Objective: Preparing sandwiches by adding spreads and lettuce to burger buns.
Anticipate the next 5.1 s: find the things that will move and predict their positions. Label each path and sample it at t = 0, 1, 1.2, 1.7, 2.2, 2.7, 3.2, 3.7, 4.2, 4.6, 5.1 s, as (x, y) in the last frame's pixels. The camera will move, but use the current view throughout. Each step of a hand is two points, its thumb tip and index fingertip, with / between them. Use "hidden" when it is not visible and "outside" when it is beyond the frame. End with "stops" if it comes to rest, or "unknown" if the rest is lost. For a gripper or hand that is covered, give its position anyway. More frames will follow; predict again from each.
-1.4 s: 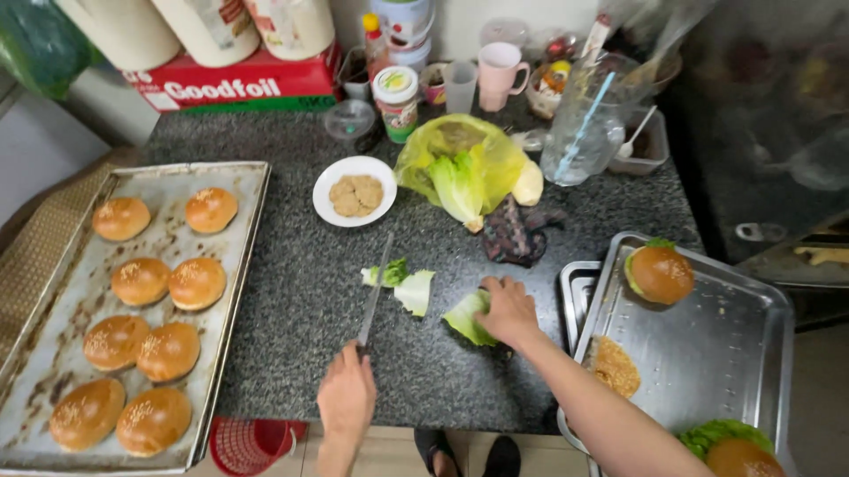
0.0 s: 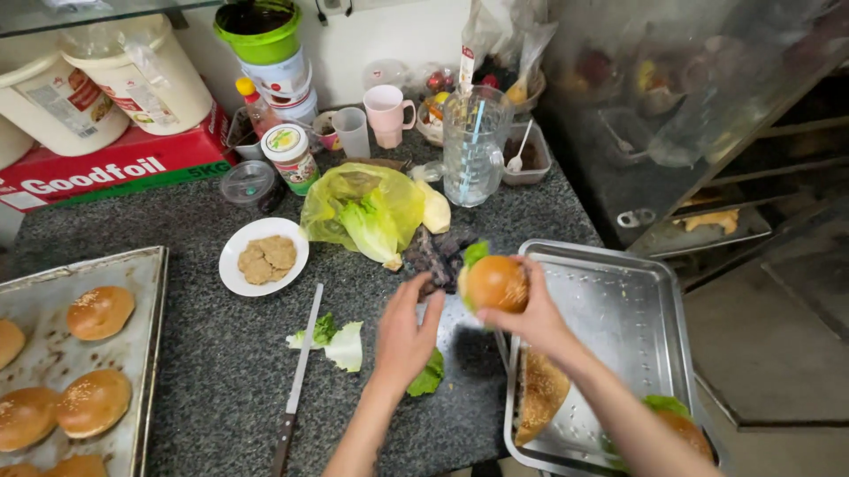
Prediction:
sesame burger bun: (497, 285) (523, 307) (527, 304) (552, 311) (581, 311) (593, 310) (669, 330) (641, 324) (580, 307) (554, 298) (528, 305)
small curly lettuce leaf: (471, 265) (491, 328) (499, 323) (529, 337) (551, 331) (560, 323) (624, 325) (599, 325) (573, 328) (540, 315) (405, 298)
pale brown meat patty: hidden (484, 316) (487, 316) (511, 329) (535, 327) (540, 328) (527, 309) (542, 318) hidden hidden hidden
left hand: (439, 298)/(430, 278) (471, 284)/(478, 268) (486, 313)/(487, 289) (506, 347)/(503, 310) (525, 344)/(527, 308) (548, 335)/(542, 321) (531, 311)/(517, 313) (548, 293)/(528, 286) (566, 326)/(555, 329) (543, 332)/(535, 332) (389, 294)/(388, 296)
right hand: (479, 319)/(514, 257) (522, 315)/(519, 280) (523, 314)/(522, 280) (547, 321)/(543, 289) (574, 318)/(566, 292) (586, 317)/(582, 289) (670, 325)/(663, 314) (644, 322)/(634, 310) (598, 297)/(577, 294) (566, 296)/(562, 287) (550, 299)/(542, 295)

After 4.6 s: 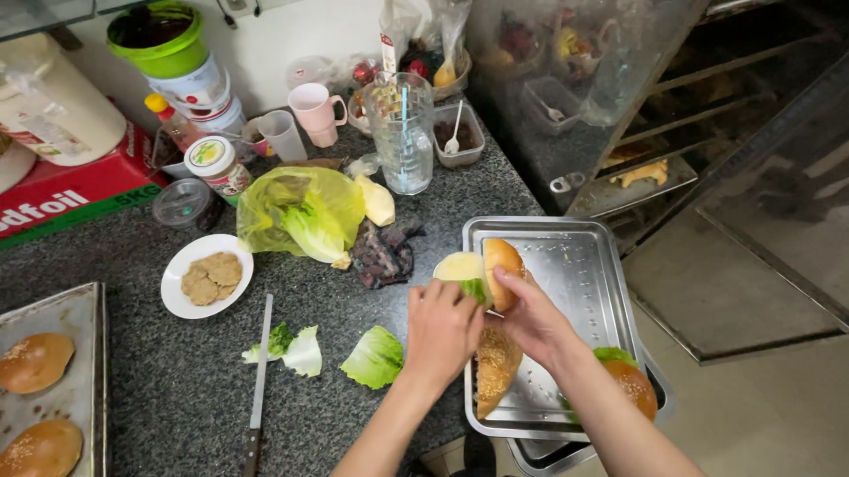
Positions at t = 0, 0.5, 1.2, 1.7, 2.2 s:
sesame burger bun: (486, 273) (464, 284) (466, 278) (462, 292) (491, 302)
broad cut lettuce leaf: (374, 358) (374, 358) (371, 356) (400, 324) (461, 308)
small curly lettuce leaf: (474, 291) (340, 297) (283, 356) stops
left hand: (479, 308)/(473, 309) (325, 295)/(324, 297) (372, 365)/(352, 399) (387, 306)/(385, 293) (458, 297)/(440, 261)
right hand: (496, 269)/(496, 261) (483, 275)/(479, 271) (485, 276)/(478, 267) (480, 292)/(467, 274) (505, 304)/(482, 296)

